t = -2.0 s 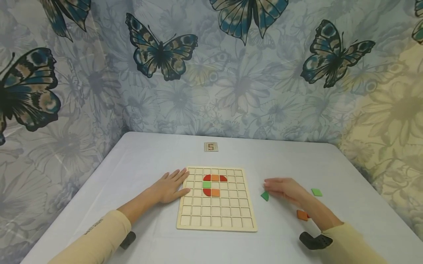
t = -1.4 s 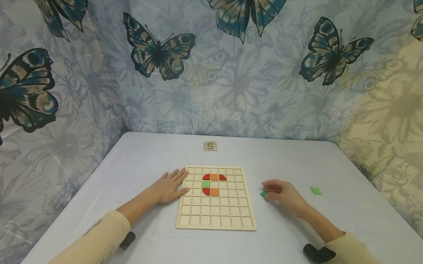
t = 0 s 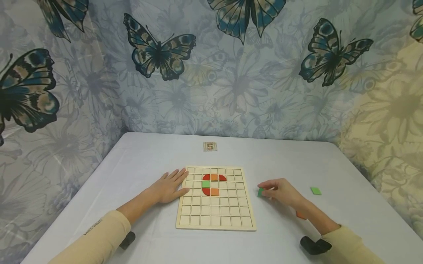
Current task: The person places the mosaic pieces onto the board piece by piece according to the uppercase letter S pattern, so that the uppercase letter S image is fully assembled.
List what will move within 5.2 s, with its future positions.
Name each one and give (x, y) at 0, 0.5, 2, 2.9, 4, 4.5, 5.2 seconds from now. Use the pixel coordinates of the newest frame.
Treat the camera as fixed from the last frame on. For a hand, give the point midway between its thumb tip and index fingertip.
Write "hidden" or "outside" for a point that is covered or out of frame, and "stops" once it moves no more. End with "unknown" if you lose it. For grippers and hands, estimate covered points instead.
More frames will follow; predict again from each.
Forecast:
dark green quarter-circle tile: (260, 193) (251, 189) (225, 189) (223, 192) stops
right hand: (265, 191) (256, 188) (230, 188) (227, 188) (256, 164) (273, 162) (300, 164)

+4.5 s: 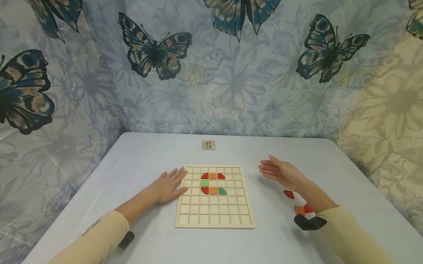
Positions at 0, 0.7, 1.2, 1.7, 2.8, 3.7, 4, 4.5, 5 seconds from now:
light green square tile: (314, 187) (314, 187) (314, 187) (314, 187) (314, 186) (315, 185) (311, 182) (299, 182) (286, 181)
right hand: (271, 160) (297, 162) (313, 164) (320, 170) (318, 184) (317, 185) (316, 182) (305, 180) (293, 181)

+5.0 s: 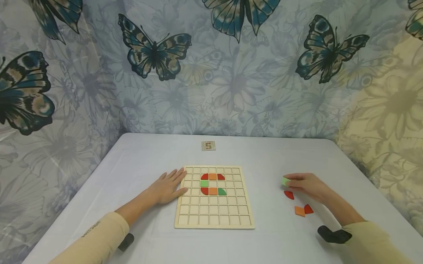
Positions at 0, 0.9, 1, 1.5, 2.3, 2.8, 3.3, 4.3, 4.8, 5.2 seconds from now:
light green square tile: (286, 182) (266, 184) (263, 185) (249, 189) (236, 194) (230, 196) (224, 197) stops
right hand: (292, 181) (273, 184) (269, 184) (256, 187) (241, 192) (235, 194) (230, 194) (230, 195) (242, 178) (258, 169)

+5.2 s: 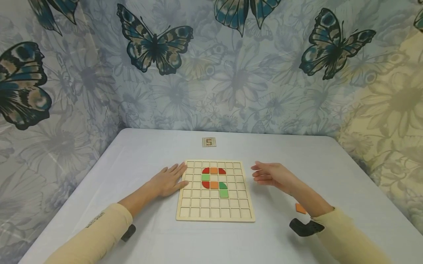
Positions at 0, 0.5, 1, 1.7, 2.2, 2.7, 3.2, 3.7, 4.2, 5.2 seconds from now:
red quarter-circle tile: (309, 206) (309, 206) (309, 206) (309, 206) (309, 206) (309, 206) (310, 209) (312, 207) (316, 208) (293, 192)
right hand: (260, 167) (276, 167) (291, 173) (302, 182) (307, 186) (314, 194) (315, 204) (314, 207) (315, 208) (300, 189)

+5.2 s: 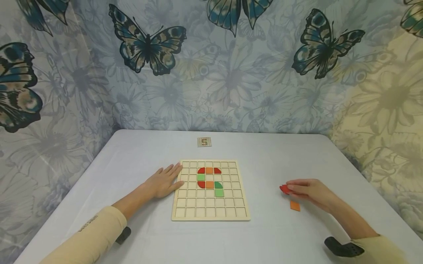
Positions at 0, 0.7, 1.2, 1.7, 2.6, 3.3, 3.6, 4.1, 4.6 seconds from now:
red quarter-circle tile: (287, 190) (265, 189) (251, 189) (237, 194) (225, 198) (224, 201) (223, 201) (220, 201) (219, 201)
right hand: (294, 186) (271, 186) (257, 186) (243, 190) (231, 195) (230, 200) stops

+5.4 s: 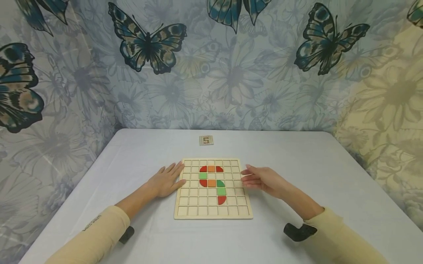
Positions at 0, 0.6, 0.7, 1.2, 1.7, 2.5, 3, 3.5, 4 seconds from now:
right hand: (250, 171) (276, 159) (279, 159) (294, 166) (302, 172) (303, 188) (303, 199) stops

